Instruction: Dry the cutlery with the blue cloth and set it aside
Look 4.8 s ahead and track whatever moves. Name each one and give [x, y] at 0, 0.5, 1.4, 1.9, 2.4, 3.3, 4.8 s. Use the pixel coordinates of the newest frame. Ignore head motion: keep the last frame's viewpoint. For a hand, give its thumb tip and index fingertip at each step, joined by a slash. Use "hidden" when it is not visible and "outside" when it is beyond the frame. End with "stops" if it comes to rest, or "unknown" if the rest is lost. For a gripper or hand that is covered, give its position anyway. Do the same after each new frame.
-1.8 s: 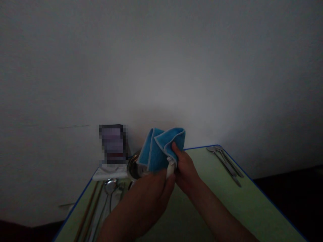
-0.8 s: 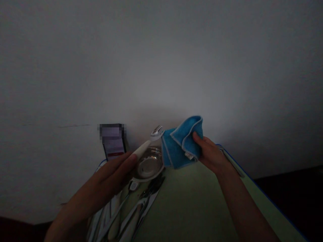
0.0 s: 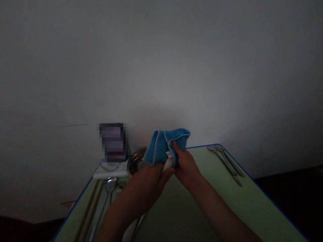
blue cloth: [166, 145] [162, 145] [175, 185] [168, 192] [181, 198] [187, 204] [187, 205]
white-handled fork: [168, 163] [164, 148] [151, 161] [152, 161] [155, 164] [160, 169] [158, 175]
left hand: [172, 171]/[166, 182] [169, 170]/[164, 185] [142, 147]/[143, 154] [149, 150]/[149, 157] [161, 160]/[158, 170] [149, 157]/[147, 168] [157, 182]/[156, 192]
right hand: [172, 141]/[167, 143] [170, 143]/[166, 150] [175, 189]/[170, 186] [163, 171]/[163, 185] [166, 176]/[168, 179] [169, 182]/[174, 186] [166, 190]/[173, 192]

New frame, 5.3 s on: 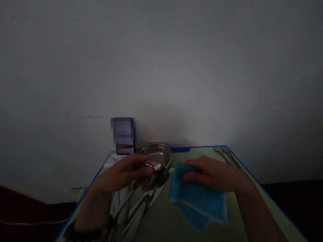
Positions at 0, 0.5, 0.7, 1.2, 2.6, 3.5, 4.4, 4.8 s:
blue cloth: [197, 198] [187, 219] [192, 218] [192, 218] [187, 220] [174, 212] [196, 194] [200, 194]
white-handled fork: [168, 169] [161, 161] [179, 172] [223, 163] [231, 172] stops
white-handled fork: [137, 216] hidden hidden hidden hidden hidden [171, 204] [173, 195]
left hand: [157, 173]/[153, 179] [143, 163]/[141, 172] [167, 172]/[165, 180] [201, 176]/[198, 174] [163, 189]/[164, 184] unknown
right hand: [181, 181]/[185, 185] [185, 204]/[188, 201] [196, 192]/[192, 173] [230, 175]/[222, 162] [184, 201]/[180, 194] [168, 206]/[168, 198] [214, 172]/[205, 176] [212, 175]/[208, 171]

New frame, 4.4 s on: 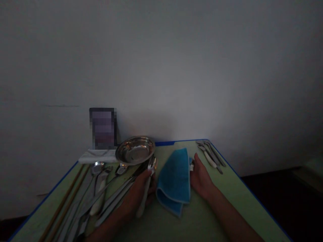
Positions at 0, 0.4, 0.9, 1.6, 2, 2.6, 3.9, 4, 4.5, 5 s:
blue cloth: [175, 180] [179, 181] [179, 178] [178, 176] [177, 183] [191, 158] [169, 167] [176, 165] [173, 170] [171, 176]
white-handled fork: [147, 186] [150, 178] [155, 178] [148, 172] [150, 175] [152, 177] [159, 182] [160, 175] [161, 175] hidden
left hand: [152, 170]/[154, 182] [152, 168]/[159, 175] [165, 191]/[161, 182] [152, 180]/[154, 177] [159, 188]/[158, 186] [153, 174]/[160, 184] [159, 183]/[159, 195] [160, 181]/[161, 194] [161, 181]/[163, 191] [165, 196]/[164, 207]
right hand: [190, 155]/[182, 160] [188, 159]/[186, 157] [188, 204]/[187, 187] [174, 186]/[171, 187] [187, 169]/[187, 163] [188, 165]/[187, 159] [176, 162]/[171, 165] [183, 159]/[176, 161] unknown

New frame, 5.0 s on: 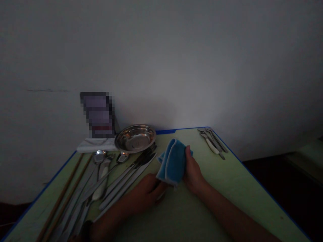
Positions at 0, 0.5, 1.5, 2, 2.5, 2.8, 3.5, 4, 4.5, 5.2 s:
blue cloth: [173, 162] [173, 156] [167, 145] [170, 143] [175, 141] [176, 141] [177, 142] [178, 142] [175, 140] [179, 139]
white-handled fork: hidden hidden [162, 168] [164, 164] [167, 163] [165, 163] [165, 163] [165, 160] [161, 160] [165, 156]
left hand: [169, 182]/[169, 193] [169, 174]/[170, 183] [166, 167]/[165, 179] [169, 168]/[171, 161] [169, 171]/[169, 169] [168, 171]/[169, 171] [168, 170]/[171, 168] [165, 170]/[168, 168] [155, 173]/[165, 168] [157, 167]/[157, 176]
right hand: [187, 146]/[175, 152] [173, 159]/[172, 152] [169, 147]/[167, 146] [169, 149]/[167, 147] [173, 144]/[171, 149] [172, 146]/[170, 142] [173, 147]/[171, 143] [174, 143]/[172, 141] [171, 147]/[170, 143] [174, 143]/[174, 142]

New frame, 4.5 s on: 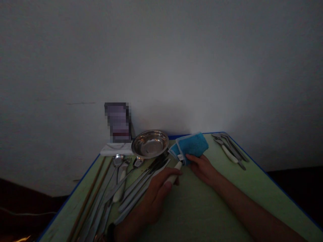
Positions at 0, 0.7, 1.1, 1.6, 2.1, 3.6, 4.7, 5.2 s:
left hand: [172, 181]/[182, 176] [173, 174]/[173, 184] [180, 181]/[181, 189] [181, 176]/[183, 180] [180, 173]/[180, 177] unknown
right hand: [187, 155]/[185, 150] [190, 150]/[189, 148] [188, 151]/[186, 149] [186, 156]/[186, 150] [192, 150]/[190, 147] [186, 155]/[184, 150] [189, 150]/[185, 148] [189, 150]/[186, 148]

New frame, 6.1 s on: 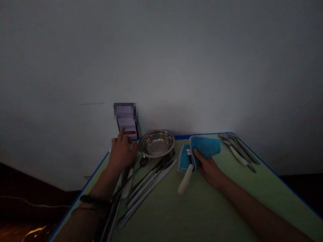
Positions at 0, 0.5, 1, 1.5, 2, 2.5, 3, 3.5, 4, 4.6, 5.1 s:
blue cloth: [200, 151] [202, 148] [199, 148] [203, 147] [202, 145] [197, 143] [195, 147] [197, 145] [195, 148] [193, 150] [198, 146]
white-handled fork: [188, 175] [197, 174] [185, 167] [188, 164] [186, 162] [188, 161] [189, 165] [188, 158] [189, 161] [191, 166] [192, 161]
left hand: [137, 142]/[134, 143] [193, 177]/[191, 177] [188, 174]/[188, 169] [189, 173]/[189, 177] [180, 163]/[183, 161] [181, 167]/[185, 164] [188, 173]/[192, 171] [185, 171]/[189, 168] [186, 171]/[190, 171] [190, 177]/[195, 177] [186, 177]/[194, 180]
right hand: [194, 151]/[192, 150] [199, 146]/[195, 146] [194, 157]/[192, 151] [199, 148]/[196, 149] [201, 152]/[201, 144] [203, 147]/[201, 145] [196, 154]/[195, 147] [200, 149]/[202, 144] [200, 148]/[199, 146] [201, 145]/[195, 149] [206, 143]/[201, 143]

